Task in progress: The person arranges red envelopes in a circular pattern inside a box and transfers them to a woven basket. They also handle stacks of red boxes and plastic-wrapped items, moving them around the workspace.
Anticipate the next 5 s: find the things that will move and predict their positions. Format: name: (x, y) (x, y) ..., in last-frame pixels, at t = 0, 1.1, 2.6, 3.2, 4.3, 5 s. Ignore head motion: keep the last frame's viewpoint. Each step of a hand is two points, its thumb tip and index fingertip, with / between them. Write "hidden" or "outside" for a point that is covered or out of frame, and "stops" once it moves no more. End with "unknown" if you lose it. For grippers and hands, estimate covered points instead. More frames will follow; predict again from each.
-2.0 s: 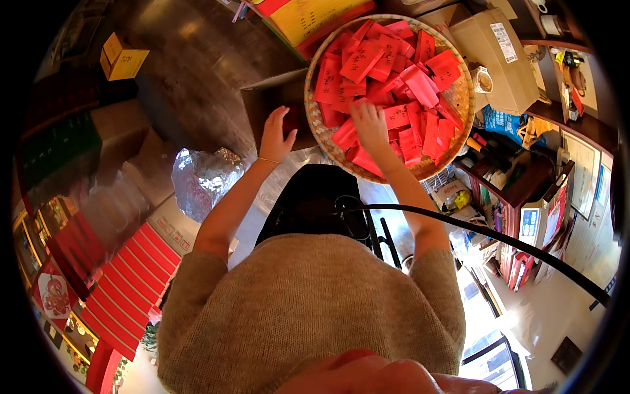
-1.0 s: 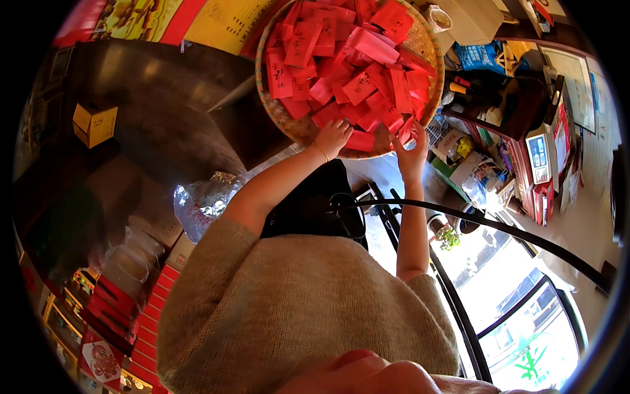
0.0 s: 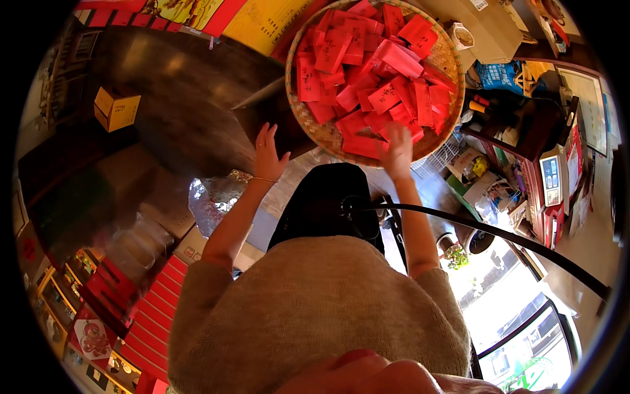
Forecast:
red paper packet: hidden hidden (361, 71) (351, 81) (264, 132) hidden
left hand: (285, 153)/(274, 125) (337, 128)/(326, 95) (351, 97)/(351, 58) (363, 103)/(337, 73) (277, 147)/(248, 132) (301, 142)/(278, 120)
right hand: (380, 142)/(387, 124) (391, 96)/(404, 70) (381, 65)/(378, 57) (423, 41)/(405, 20) (403, 127)/(403, 114) (367, 59)/(351, 40)

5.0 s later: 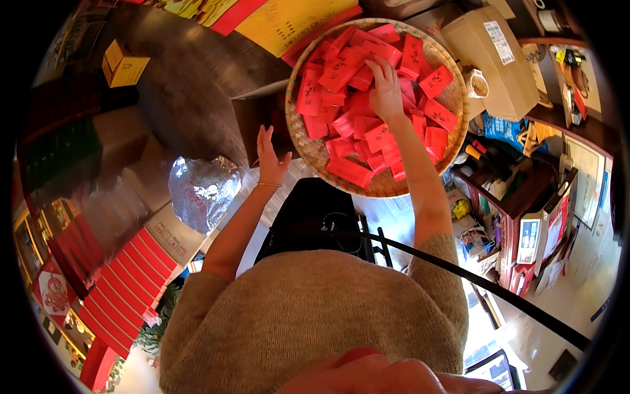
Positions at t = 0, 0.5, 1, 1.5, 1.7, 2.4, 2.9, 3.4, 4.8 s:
red paper packet: (362, 77) (341, 75) (277, 144) hidden hidden hidden hidden hidden hidden
red paper packet: (342, 68) (342, 68) (342, 68) (330, 76) (332, 87) (274, 136) hidden hidden hidden
left hand: (289, 152)/(272, 126) (304, 141)/(284, 111) (291, 158)/(271, 133) (275, 135)/(257, 116) (287, 132)/(271, 109) (283, 155)/(274, 129) (273, 145)/(259, 124) (313, 114)/(302, 94) (280, 145)/(269, 124)
right hand: (377, 87)/(365, 64) (344, 86)/(341, 76) (318, 156)/(327, 128) (325, 96)/(348, 72) (340, 111)/(359, 85) (321, 154)/(326, 125) (334, 105)/(345, 84) (342, 113)/(359, 101) (327, 75)/(319, 53)

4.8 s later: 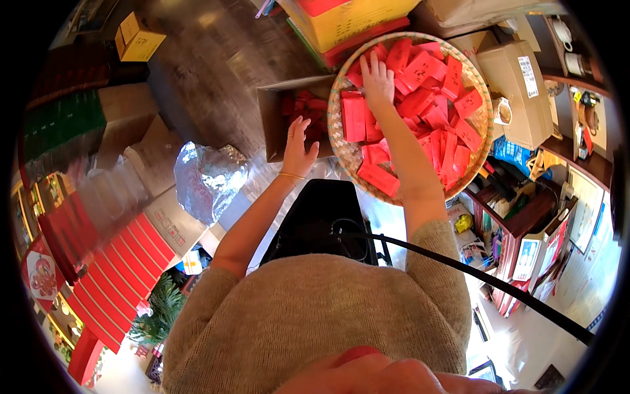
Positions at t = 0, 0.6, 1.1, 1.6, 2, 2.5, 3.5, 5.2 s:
red paper packet: (364, 67) (331, 128) (292, 126) hidden hidden hidden hidden hidden
red paper packet: (353, 118) (353, 118) (351, 111) (348, 119) (315, 143) hidden hidden hidden
red paper packet: hidden (371, 112) (371, 112) (371, 112) (371, 112) (370, 114) (348, 129) hidden
left hand: (316, 144)/(308, 120) (335, 147)/(334, 110) (300, 134)/(286, 109) (322, 131)/(339, 101) (307, 147)/(318, 119) (309, 147)/(309, 117) (330, 150)/(332, 112) (356, 124)/(352, 119)
right hand: (368, 79)/(364, 57) (336, 143)/(344, 115) (342, 130)/(362, 110) (355, 112)/(349, 111) (347, 146)/(345, 146) (362, 130)/(378, 116) (343, 137)/(359, 109) (438, 193)/(448, 187)

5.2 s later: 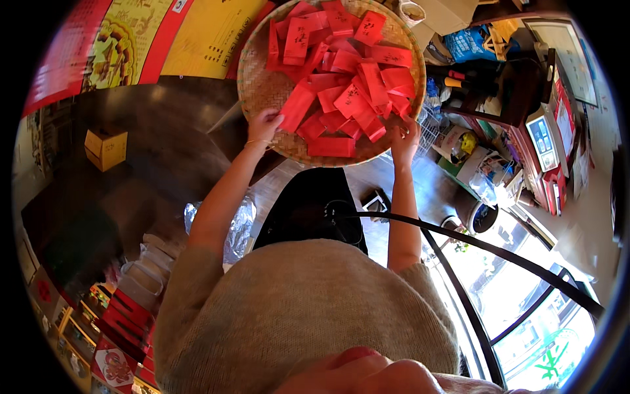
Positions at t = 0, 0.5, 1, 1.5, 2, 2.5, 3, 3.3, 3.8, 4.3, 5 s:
red paper packet: (297, 106) (275, 125) (276, 111) (277, 112) (274, 116) (274, 111) (275, 106) (279, 109) (274, 108) (277, 104) (277, 91)
red paper packet: (374, 87) (375, 83) (328, 90) (286, 104) (277, 97) (276, 95) (281, 101) (283, 107) (280, 107) (282, 103) (283, 92)
red paper packet: hidden hidden (310, 121) (310, 121) (304, 125) (292, 120) (276, 92) hidden hidden hidden hidden
red paper packet: hidden hidden hidden hidden hidden hidden (304, 104) (288, 103) (288, 98) (287, 88) (301, 111)
left hand: (283, 114)/(279, 111) (260, 123)/(262, 119) (275, 87)/(272, 89) (276, 83)/(265, 81) (277, 103)/(264, 75) (278, 99)/(264, 76) (286, 110)/(271, 76) (279, 109)/(269, 96) (271, 107)/(265, 96) (286, 110)/(258, 89) (281, 108)/(267, 80)
right hand: (397, 127)/(404, 115) (373, 98)/(389, 88) (337, 107)/(347, 93) (287, 113)/(290, 107) (314, 129)/(301, 114) (309, 131)/(296, 109) (300, 113)/(317, 93) (293, 117)/(297, 94) (296, 118)/(283, 102) (294, 91)/(291, 73) (306, 131)/(310, 113)

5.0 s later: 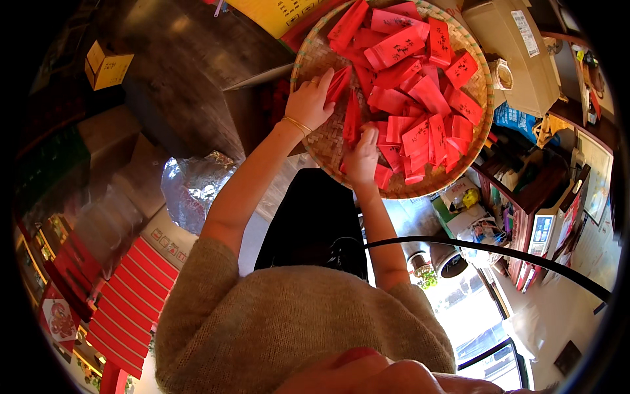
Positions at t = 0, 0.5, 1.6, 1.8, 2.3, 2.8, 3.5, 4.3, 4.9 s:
red paper packet: (336, 85) (337, 104) (343, 109) (343, 108) (341, 107) (341, 107) hidden hidden hidden
red paper packet: (340, 87) (341, 107) (345, 113) (345, 112) (343, 111) (343, 112) hidden hidden hidden
red paper packet: (351, 118) (340, 125) hidden hidden hidden hidden hidden hidden hidden
red paper packet: (375, 174) (375, 174) (344, 145) (341, 145) hidden hidden hidden hidden hidden
red paper packet: hidden (376, 131) (376, 131) (376, 131) (371, 151) (342, 145) (341, 143) (342, 143) hidden
red paper packet: hidden (405, 144) (405, 144) (405, 144) (405, 144) (405, 144) (385, 139) (365, 154) (371, 151)
left hand: (331, 106)/(331, 67) (335, 130)/(344, 88) (344, 140)/(343, 92) (340, 137)/(340, 94) (337, 134)/(338, 94) (336, 135)/(340, 94) (339, 145)/(347, 100) stops
right hand: (348, 143)/(362, 125) (318, 145)/(341, 125) (339, 137)/(340, 133) (369, 156)/(374, 137) (373, 160)/(376, 137) (339, 171)/(334, 156) (370, 149)/(366, 130) (362, 164)/(366, 144) (343, 171)/(359, 138)

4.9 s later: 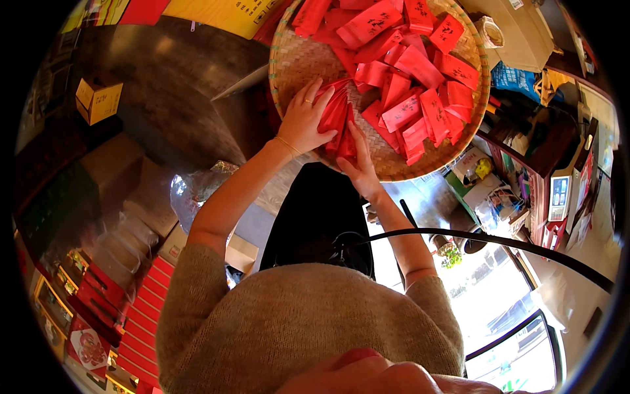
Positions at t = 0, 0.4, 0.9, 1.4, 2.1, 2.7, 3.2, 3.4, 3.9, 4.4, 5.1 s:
red paper packet: (348, 133) (350, 115) (347, 132) (339, 132) hidden hidden hidden hidden hidden hidden hidden
red paper packet: (402, 112) (402, 112) (395, 114) (389, 116) (352, 129) (357, 132) (355, 128) (355, 128) (359, 117) (354, 117) (348, 118)
red paper packet: hidden hidden hidden hidden (378, 111) (375, 134) (240, 143) (234, 139) hidden hidden hidden
red paper packet: hidden hidden hidden hidden hidden (396, 134) (395, 131) (396, 128) (387, 142) (372, 129) (362, 121)
left hand: (334, 130)/(333, 87) (346, 130)/(335, 88) (346, 136)/(340, 92) (347, 135)/(341, 93) (353, 145)/(345, 102) (357, 160)/(354, 114) (253, 153)/(228, 131) (279, 136)/(249, 109) (363, 154)/(371, 148) (362, 167)/(372, 153) (354, 158)/(360, 153)
right hand: (342, 160)/(352, 123) (335, 143)/(358, 117) (387, 107)/(375, 97) (389, 129)/(399, 112) (381, 139)/(386, 116) (372, 147)/(396, 115) (392, 147)/(399, 124) (398, 146)/(407, 121) (388, 140)/(397, 124) (377, 137)/(380, 101) (421, 104)/(408, 82)

